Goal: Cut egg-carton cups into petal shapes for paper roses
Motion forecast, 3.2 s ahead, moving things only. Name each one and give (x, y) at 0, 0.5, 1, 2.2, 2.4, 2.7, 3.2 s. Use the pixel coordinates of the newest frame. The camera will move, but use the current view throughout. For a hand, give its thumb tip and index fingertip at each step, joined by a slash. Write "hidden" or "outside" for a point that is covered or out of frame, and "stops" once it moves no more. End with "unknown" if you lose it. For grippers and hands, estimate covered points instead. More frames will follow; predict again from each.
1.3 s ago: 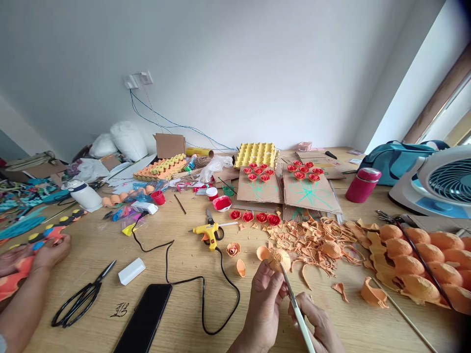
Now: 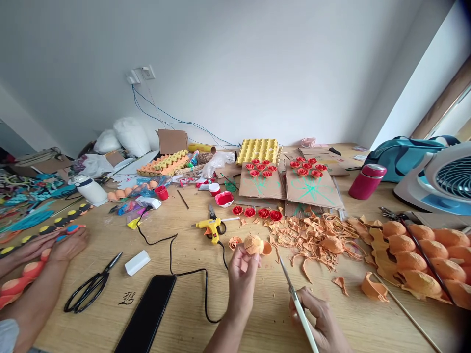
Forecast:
white-handled scissors: (295, 297) (305, 289) (305, 293) (301, 289) (296, 286) stops
orange egg-carton cup: hidden hidden hidden (241, 263) (249, 264) (271, 267) (255, 254)
left hand: (259, 252)/(257, 251) (255, 257)/(253, 240) (258, 257)/(256, 247) (237, 271)/(243, 275) (246, 274)/(253, 278) (267, 275)/(272, 263) (256, 260)/(258, 260)
right hand: (292, 310)/(298, 320) (300, 300)/(303, 314) (300, 303)/(301, 315) (298, 304)/(292, 299) (295, 304)/(290, 299) (296, 302)/(291, 303) (296, 304)/(292, 308)

